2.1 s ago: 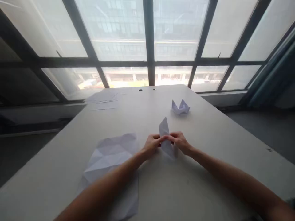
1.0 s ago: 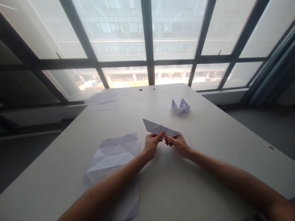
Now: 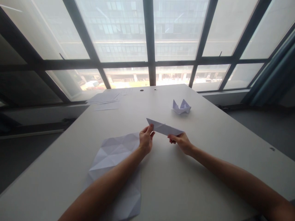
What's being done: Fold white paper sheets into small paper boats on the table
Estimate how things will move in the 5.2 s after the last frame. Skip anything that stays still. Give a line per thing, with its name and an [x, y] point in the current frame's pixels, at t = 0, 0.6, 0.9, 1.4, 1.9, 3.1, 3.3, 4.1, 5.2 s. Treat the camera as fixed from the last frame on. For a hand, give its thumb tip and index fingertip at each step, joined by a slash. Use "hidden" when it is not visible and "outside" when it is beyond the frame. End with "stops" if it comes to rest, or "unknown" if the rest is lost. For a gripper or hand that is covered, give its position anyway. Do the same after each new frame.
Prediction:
white paper boat: [164, 129] [152, 123] [160, 128] [160, 128] [155, 126] [166, 130] [166, 128] [167, 129] [163, 137]
left hand: [153, 125]/[153, 126] [157, 127]/[156, 130] [162, 131]/[162, 135] [163, 132]/[162, 135] [161, 130]/[159, 132] [144, 121]/[144, 121] [152, 126]/[155, 123] [155, 126]/[155, 127] [166, 136]/[167, 137]
right hand: [168, 136]/[170, 139] [168, 134]/[169, 139] [167, 134]/[167, 137] [170, 133]/[171, 137] [182, 122]/[175, 127] [169, 137]/[172, 138] [169, 135]/[171, 137] [169, 135]/[171, 137] [167, 134]/[163, 132]

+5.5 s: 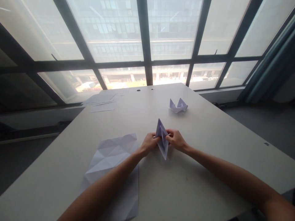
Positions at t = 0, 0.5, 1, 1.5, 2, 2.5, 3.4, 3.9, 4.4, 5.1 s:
white paper boat: [162, 138] [164, 137] [164, 137] [165, 136] [167, 131] [166, 132] [165, 132] [165, 133] [163, 131] [163, 130]
left hand: [164, 138]/[165, 138] [162, 139]/[164, 138] [164, 139]/[165, 138] [163, 141]/[165, 137] [160, 133]/[165, 132] [159, 130]/[165, 132] [160, 131]/[164, 132] [159, 131]/[164, 132] [158, 130]/[162, 130] [155, 128]/[160, 128]
right hand: [165, 137]/[161, 133] [166, 136]/[164, 136] [164, 137]/[163, 135] [166, 138]/[164, 138] [170, 128]/[165, 130] [169, 127]/[164, 129] [168, 129]/[163, 131] [168, 130]/[164, 131] [170, 124]/[170, 125] [166, 127]/[169, 130]

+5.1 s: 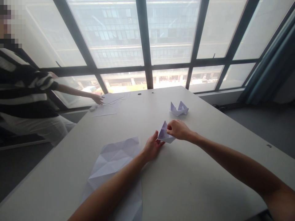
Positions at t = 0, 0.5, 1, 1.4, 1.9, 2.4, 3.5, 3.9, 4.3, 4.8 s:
white paper boat: [165, 133] [166, 114] [164, 111] stops
creased white paper sheet: [115, 175] [115, 175] [115, 175] [115, 175] [115, 175] [150, 162] [166, 156] stops
left hand: [157, 131]/[162, 132] [153, 132]/[155, 131] [154, 133]/[156, 132] [154, 133]/[156, 131] [170, 146]/[171, 151] [169, 142]/[170, 139] [164, 157]/[162, 139] [160, 147]/[155, 134] [160, 148]/[159, 135] unknown
right hand: [168, 130]/[170, 133] [165, 113]/[166, 112] [161, 106]/[163, 105] [167, 99]/[168, 101] [150, 140]/[145, 138] [165, 150]/[159, 145] [172, 139]/[170, 130] [169, 149]/[164, 138] stops

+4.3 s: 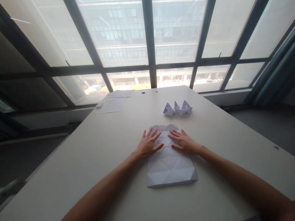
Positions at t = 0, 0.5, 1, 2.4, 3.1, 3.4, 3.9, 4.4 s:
creased white paper sheet: [170, 153] [170, 154] [170, 153] [168, 146] [170, 140] [171, 142] [168, 144] [168, 144]
right hand: [172, 146]/[168, 135] [173, 147]/[168, 135] [174, 150]/[169, 135] [180, 134]/[179, 136] [182, 128]/[181, 123] [180, 131]/[179, 124] [168, 148]/[164, 135] [173, 142]/[174, 130]

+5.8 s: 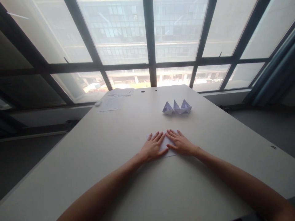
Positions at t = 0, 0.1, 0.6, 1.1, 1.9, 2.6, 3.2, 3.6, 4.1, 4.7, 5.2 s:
left hand: [168, 149]/[166, 134] [168, 150]/[165, 134] [166, 149]/[165, 135] [159, 140]/[154, 131] unknown
right hand: [167, 146]/[165, 133] [168, 144]/[167, 132] [171, 141]/[171, 130] [172, 139]/[173, 128] [180, 128]/[178, 124] [177, 132]/[175, 127] [172, 141]/[167, 139] [172, 147]/[167, 146] [171, 150]/[167, 151] [170, 147]/[164, 137] [171, 148]/[170, 139]

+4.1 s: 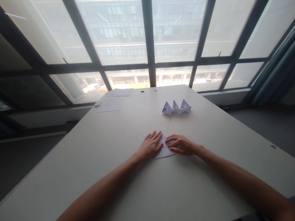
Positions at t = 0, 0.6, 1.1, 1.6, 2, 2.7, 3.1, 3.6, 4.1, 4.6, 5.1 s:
left hand: [163, 144]/[163, 134] [163, 141]/[163, 134] [162, 143]/[160, 132] [164, 146]/[164, 134] [164, 144]/[159, 132] [160, 142]/[158, 131] [165, 148]/[164, 135] [163, 144]/[164, 134] [154, 136]/[149, 131] [156, 137]/[159, 131] [164, 147]/[168, 147]
right hand: [171, 150]/[167, 151] [170, 147]/[163, 137] [171, 148]/[169, 138] [165, 149]/[161, 136] [166, 148]/[165, 138] [169, 146]/[170, 135] [173, 135]/[168, 127] [166, 146]/[162, 136] [169, 144]/[166, 134] stops

